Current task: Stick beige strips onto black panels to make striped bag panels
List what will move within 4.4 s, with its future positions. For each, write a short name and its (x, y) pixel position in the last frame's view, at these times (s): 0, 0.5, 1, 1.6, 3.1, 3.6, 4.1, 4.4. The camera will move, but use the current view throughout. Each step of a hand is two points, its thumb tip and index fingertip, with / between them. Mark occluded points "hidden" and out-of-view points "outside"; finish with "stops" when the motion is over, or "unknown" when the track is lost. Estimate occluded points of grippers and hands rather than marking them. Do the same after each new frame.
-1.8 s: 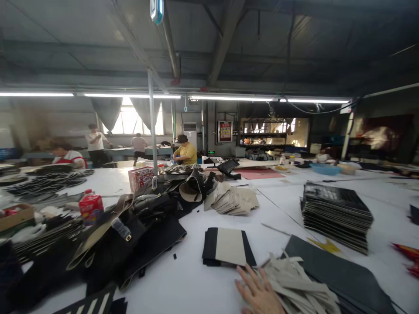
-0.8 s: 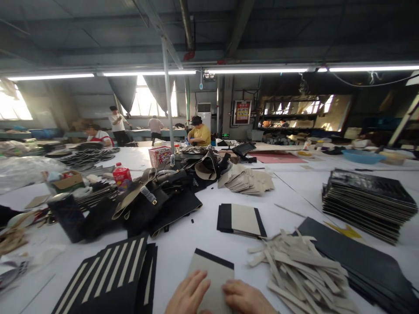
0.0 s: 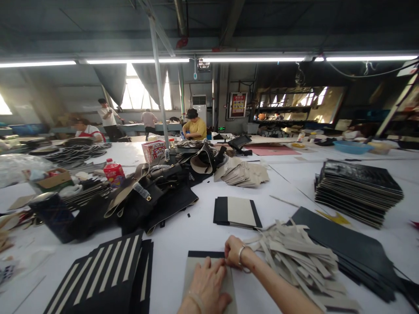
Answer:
black panel with beige strips: (208, 283) (208, 293) (205, 290) (203, 284) hidden (202, 284) hidden hidden
bunch of beige strips: hidden (231, 277) (247, 311) (227, 260) (228, 276) (219, 261) (221, 269) (216, 265)
left hand: (231, 301)/(228, 272) (230, 307)/(228, 273) (229, 292)/(227, 272) (234, 290)/(226, 266) unknown
right hand: (230, 264)/(226, 261) (230, 270)/(227, 267) (238, 289)/(242, 294) (223, 263)/(220, 260) (211, 253)/(216, 255) (214, 266)/(211, 263) (211, 267)/(212, 263) outside

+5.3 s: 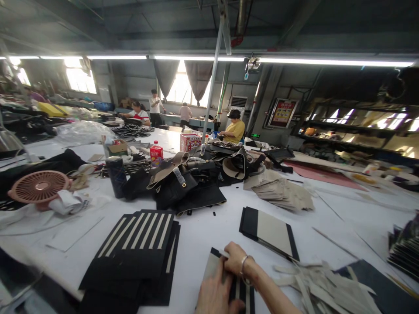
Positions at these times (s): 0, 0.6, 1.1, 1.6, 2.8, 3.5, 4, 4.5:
black panel with beige strips: (228, 285) (226, 286) (225, 287) (228, 282) (227, 283) (231, 280) (224, 293) (225, 301)
bunch of beige strips: (230, 262) (232, 271) (243, 280) (222, 251) (218, 280) (218, 281) (214, 292) (215, 292)
right hand: (229, 271)/(227, 267) (221, 283)/(225, 285) (226, 265)/(226, 263) (219, 260)/(218, 255) (233, 282)/(214, 262) (230, 291)/(210, 267) stops

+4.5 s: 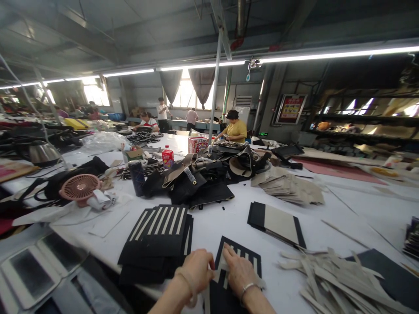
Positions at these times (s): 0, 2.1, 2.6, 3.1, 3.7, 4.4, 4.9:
black panel with beige strips: (236, 277) hidden (157, 235) stops
black panel with beige strips: (276, 223) (276, 223) (274, 218) (236, 265) (237, 270) (237, 277) (233, 272)
bunch of beige strips: hidden hidden hidden hidden hidden (262, 273) (277, 299)
right hand: (239, 271)/(222, 251) (294, 255)/(292, 239) (282, 229)/(282, 231) (263, 296)/(249, 290) (261, 265)/(256, 261) (263, 272)/(260, 267) (272, 288)/(274, 287)

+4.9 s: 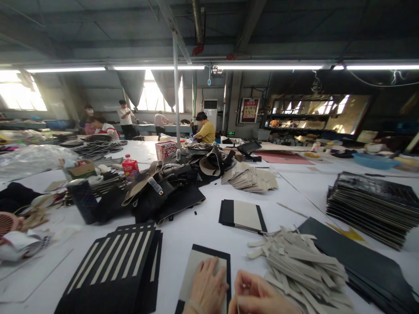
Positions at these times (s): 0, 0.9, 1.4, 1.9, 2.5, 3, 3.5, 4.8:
bunch of beige strips: (240, 298) (223, 267) (223, 264) (229, 271) (214, 256) (216, 257) (213, 274) (208, 254)
right hand: (235, 288)/(237, 286) (222, 274)/(219, 274) (218, 272)/(219, 276) (214, 244)/(216, 251) (215, 266)/(211, 264) (211, 261)/(213, 261) (200, 267)/(208, 268) (203, 261)/(205, 259)

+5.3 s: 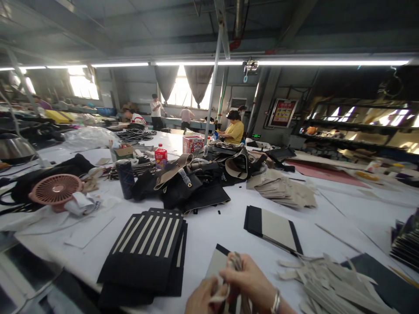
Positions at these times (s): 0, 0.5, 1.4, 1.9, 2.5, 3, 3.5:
black panel with beige strips: (228, 283) (231, 272) (227, 288) (233, 283) (239, 277) (241, 276) (238, 280)
bunch of beige strips: (232, 279) (228, 249) (227, 251) (210, 309) (225, 279) (224, 278) (221, 279)
left hand: outside/(227, 281) (230, 297)/(228, 257) outside/(221, 301) unknown
right hand: (219, 274)/(227, 276) (226, 257)/(225, 252) (223, 258)/(223, 255) (203, 313)/outside (242, 286)/(220, 260) stops

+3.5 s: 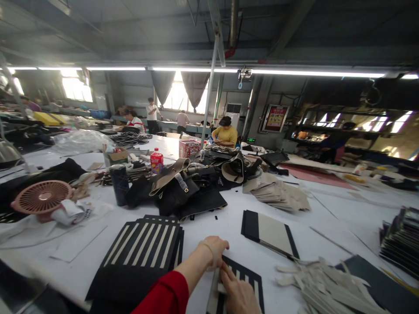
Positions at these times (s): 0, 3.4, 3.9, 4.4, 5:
black panel with beige strips: (237, 288) (153, 241) stops
black panel with beige strips: (270, 233) (273, 231) (255, 232) (237, 294) (237, 295)
right hand: (239, 295)/(219, 266) (260, 240)/(262, 231) (256, 248)/(250, 248) outside (261, 291)/(256, 287)

